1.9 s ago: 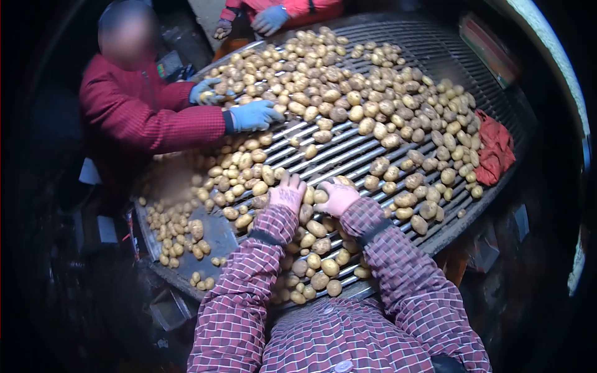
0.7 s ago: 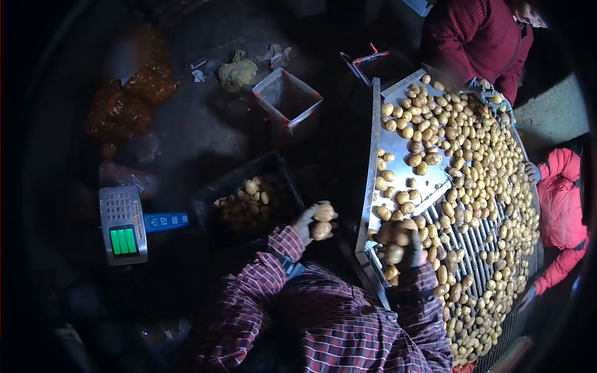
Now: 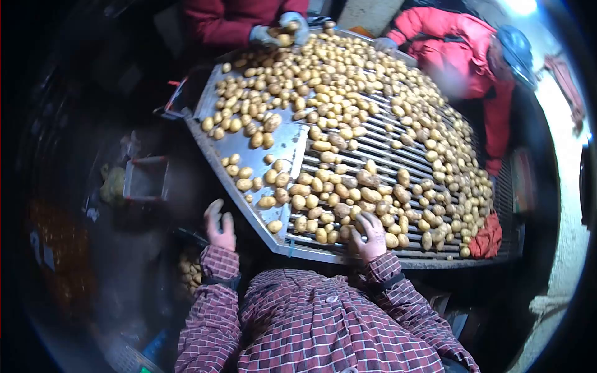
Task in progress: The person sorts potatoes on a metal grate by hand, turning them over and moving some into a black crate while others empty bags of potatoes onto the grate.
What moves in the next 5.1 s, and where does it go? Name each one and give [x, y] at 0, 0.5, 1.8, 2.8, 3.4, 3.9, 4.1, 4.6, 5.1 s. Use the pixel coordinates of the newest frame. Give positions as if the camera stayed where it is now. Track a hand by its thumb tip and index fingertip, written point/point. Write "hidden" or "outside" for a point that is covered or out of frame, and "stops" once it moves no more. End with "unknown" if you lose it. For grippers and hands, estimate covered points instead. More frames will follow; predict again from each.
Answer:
handful of brown potatoes: hidden hidden [399, 231] [353, 190] [320, 212] [251, 251] [225, 247] hidden hidden
pair of yellow potatoes: hidden hidden hidden hidden [385, 183] [230, 150] hidden hidden hidden
left hand: [228, 218]/[220, 205] [343, 219]/[351, 199] [356, 206]/[359, 192] [334, 172]/[353, 177] [299, 183]/[319, 184] [226, 231]/[255, 227] [199, 233]/[218, 224] [192, 152]/[193, 148] [365, 192]/[373, 172]
right hand: [351, 233]/[357, 217] [355, 241]/[372, 218] [405, 220]/[398, 215] [363, 198]/[372, 185] [379, 188]/[389, 178] [234, 149]/[228, 155] [238, 155]/[231, 154] [400, 230]/[399, 226] [371, 242]/[378, 229]

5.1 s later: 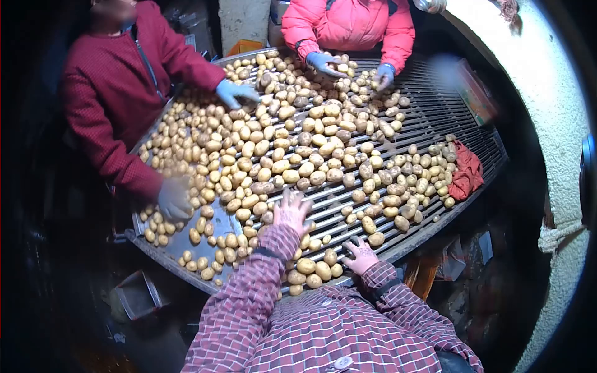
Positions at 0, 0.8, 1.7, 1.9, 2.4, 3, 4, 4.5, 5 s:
handful of potatoes: hidden hidden [290, 255] [269, 241] [261, 224] [220, 290] hidden hidden hidden
handful of potatoes: hidden hidden [314, 199] [334, 214] [294, 229] [300, 262] hidden hidden hidden
left hand: [310, 223]/[308, 199] [299, 188]/[296, 167] [303, 260]/[298, 252] [279, 244]/[271, 232] [266, 225]/[258, 216] [203, 287]/[214, 275] [206, 321]/[193, 315] [276, 261]/[275, 242] [287, 261]/[278, 231]
right hand: [343, 261]/[345, 244] [325, 210]/[316, 197] [316, 206]/[316, 191] [327, 210]/[323, 206] [287, 227]/[286, 224] [303, 241]/[282, 250] [286, 307]/[271, 295] [299, 271]/[292, 257] [374, 240]/[367, 242]

